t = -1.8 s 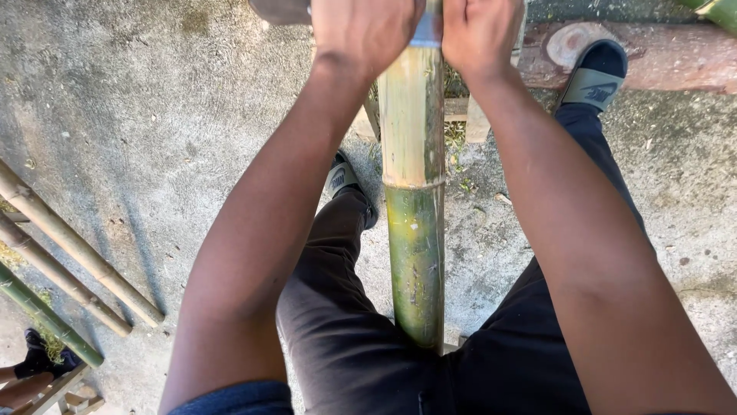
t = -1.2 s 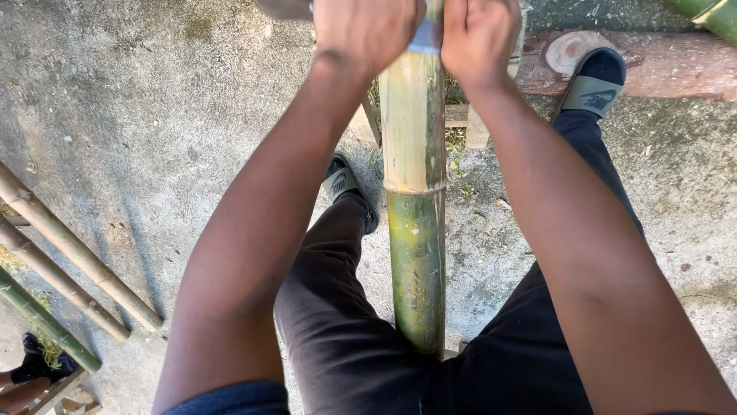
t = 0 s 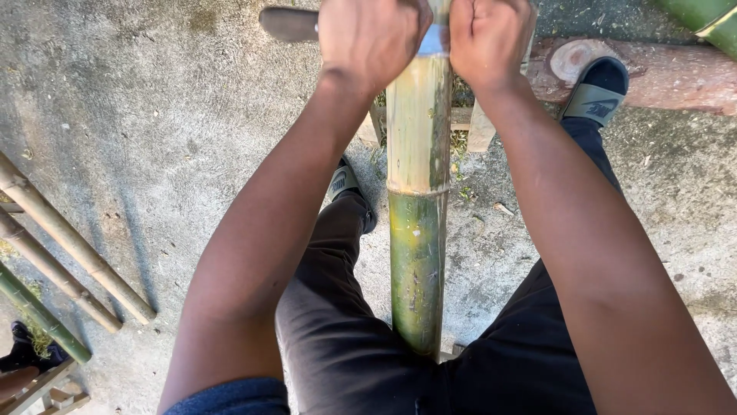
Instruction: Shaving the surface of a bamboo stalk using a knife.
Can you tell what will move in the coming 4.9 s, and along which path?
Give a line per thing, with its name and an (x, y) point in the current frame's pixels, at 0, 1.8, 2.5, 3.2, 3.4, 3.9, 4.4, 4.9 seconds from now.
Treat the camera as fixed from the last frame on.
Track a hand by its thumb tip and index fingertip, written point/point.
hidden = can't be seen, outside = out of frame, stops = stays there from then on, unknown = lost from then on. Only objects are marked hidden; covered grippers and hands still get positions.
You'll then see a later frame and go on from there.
knife with dark handle: (415, 38) hidden (421, 38) (409, 120) (408, 143) (405, 177) (401, 67) (406, 106)

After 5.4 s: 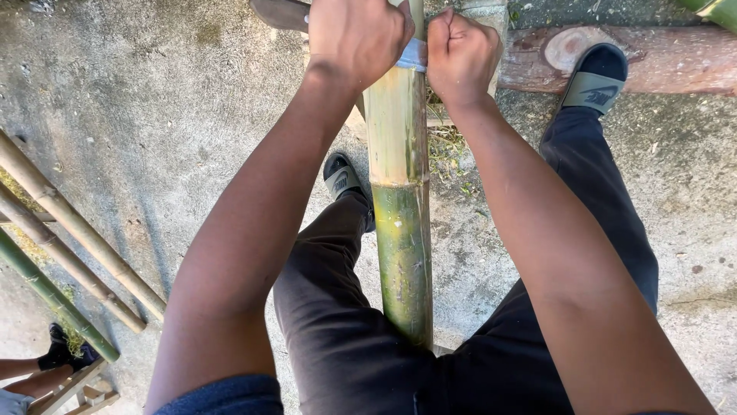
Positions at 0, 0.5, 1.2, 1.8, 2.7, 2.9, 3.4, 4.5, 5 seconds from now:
knife with dark handle: (398, 50) (395, 57) (397, 77) (396, 53) (396, 98) (388, 121) (389, 119) (391, 119) (389, 136)
left hand: (405, 12)/(373, 44) (401, 21)/(371, 52) (402, 42)/(373, 65) (400, 25)/(371, 55) (402, 64)/(369, 101) (397, 85)/(366, 119) (396, 83)/(366, 123) (393, 85)/(365, 124) (392, 101)/(365, 138)
right hand: (443, 13)/(440, 50) (443, 21)/(437, 60) (448, 43)/(441, 80) (443, 19)/(439, 59) (443, 58)/(441, 94) (435, 78)/(438, 110) (434, 78)/(435, 113) (437, 75)/(438, 111) (432, 91)/(437, 126)

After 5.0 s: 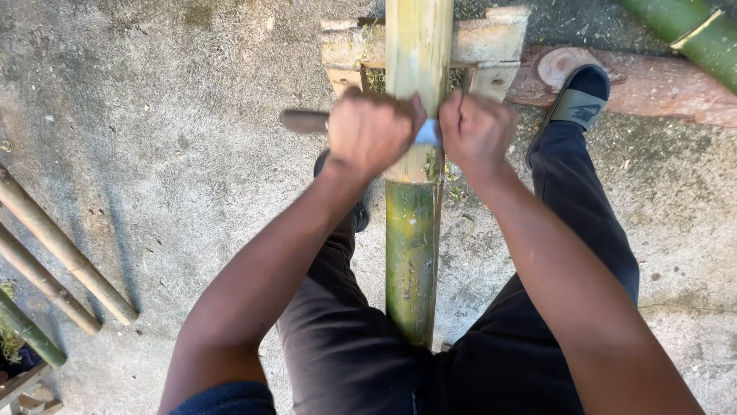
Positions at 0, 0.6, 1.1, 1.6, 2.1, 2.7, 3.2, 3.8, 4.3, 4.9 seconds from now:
knife with dark handle: (409, 130) (408, 151) (411, 119) (412, 120) (418, 142) (411, 135) (411, 155) (408, 141) (410, 179) (404, 194)
left hand: (418, 96)/(385, 132) (418, 117)/(386, 149) (417, 91)/(384, 127) (418, 99)/(391, 133) (419, 110)/(394, 132) (421, 109)/(389, 144) (418, 121)/(385, 152) (409, 117)/(384, 142) (408, 149)/(385, 164) (399, 169)/(381, 199)
right hand: (455, 89)/(455, 124) (451, 111)/(451, 142) (453, 85)/(455, 117) (454, 86)/(460, 121) (460, 102)/(457, 132) (454, 100)/(454, 131) (448, 115)/(447, 142) (448, 97)/(446, 127) (448, 133)/(446, 155) (460, 168)/(470, 183)

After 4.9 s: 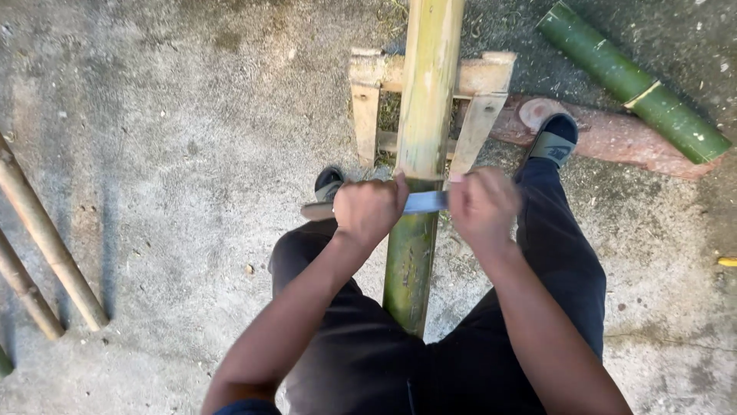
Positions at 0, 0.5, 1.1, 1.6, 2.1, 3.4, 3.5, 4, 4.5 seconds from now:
knife with dark handle: (410, 203) (516, 203) (534, 192) (530, 193) (521, 194) (484, 48) (486, 49) (577, 80) (616, 79)
thick partly shaved bamboo stalk: (424, 136) (424, 136) (424, 136) (424, 136) (417, 152) (439, 128) (440, 127) (450, 128) (451, 132)
left hand: (407, 183)/(387, 210) (509, 227)/(504, 234) (401, 84)/(389, 84) (422, 58)/(398, 19) (393, 166)/(390, 168) (431, 148)/(430, 146) (432, 146)/(428, 144) (436, 144)/(431, 140) (426, 146)/(432, 143)
right hand: (460, 180)/(466, 195) (509, 241)/(482, 233) (494, 206)/(498, 222) (498, 200)/(495, 219) (493, 202)/(494, 212) (484, 57)/(507, 80) (487, 57)/(505, 80) (568, 97)/(592, 75) (597, 113)/(614, 104)

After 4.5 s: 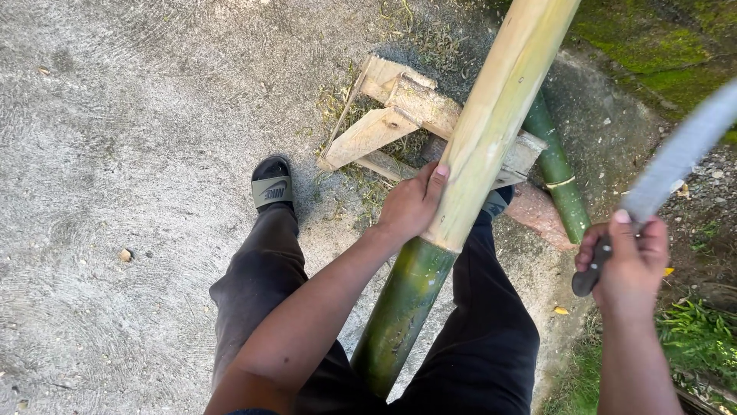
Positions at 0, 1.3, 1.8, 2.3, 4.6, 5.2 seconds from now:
knife with dark handle: (647, 196) (539, 137) (536, 136) (534, 119) (532, 171) (551, 171)
thick partly shaved bamboo stalk: (472, 167) (468, 168) (466, 171) (465, 171) (431, 158) (445, 166)
left hand: (449, 174)/(433, 163) (468, 246)/(439, 171) (467, 245)/(436, 170) (465, 245)/(435, 169) outside (423, 189)/(374, 165)
right hand: (621, 216)/(632, 213) (539, 153)/(555, 173) (526, 162)/(548, 178) (522, 146)/(541, 170) (509, 175)/(489, 192) (525, 174)/(507, 189)

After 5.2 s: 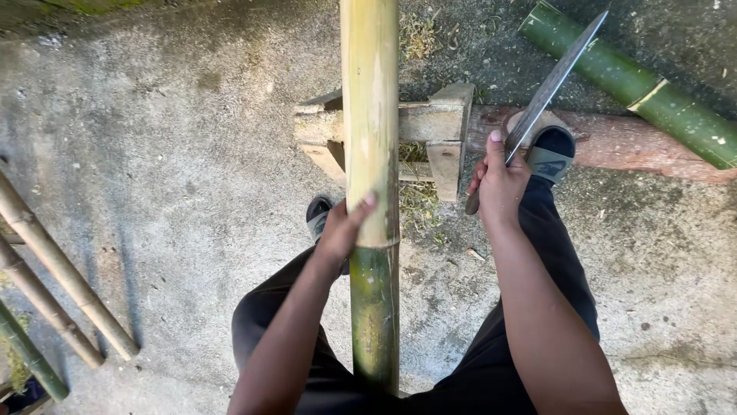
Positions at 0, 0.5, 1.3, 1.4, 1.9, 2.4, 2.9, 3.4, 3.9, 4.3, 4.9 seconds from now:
knife with dark handle: (532, 115) (529, 116) (527, 111) (527, 111) (525, 114) (516, 115) (509, 128) (520, 116) (467, 113) (527, 113) (522, 103)
thick partly shaved bamboo stalk: (372, 173) (370, 176) (367, 180) (369, 180) (385, 178) (376, 183) (397, 172) (405, 144) (393, 134) (384, 147) (418, 148)
left hand: (379, 198)/(349, 190) (351, 174)/(377, 172) (351, 197)/(364, 190) (339, 185)/(350, 181) (357, 185)/(375, 189) (380, 208)/(355, 197) (370, 203)/(387, 198) (394, 215)/(404, 204) (412, 231)/(416, 190) (404, 221)/(383, 152) (377, 186)/(417, 211)
right hand: (496, 134)/(490, 158) (495, 134)/(489, 163) (492, 133)/(486, 161) (492, 134)/(486, 158) (492, 134)/(489, 162) (485, 142)/(482, 169) (479, 148)/(481, 176) (487, 142)/(491, 147) (450, 141)/(437, 125) (480, 151)/(479, 129) (493, 152)/(487, 136)

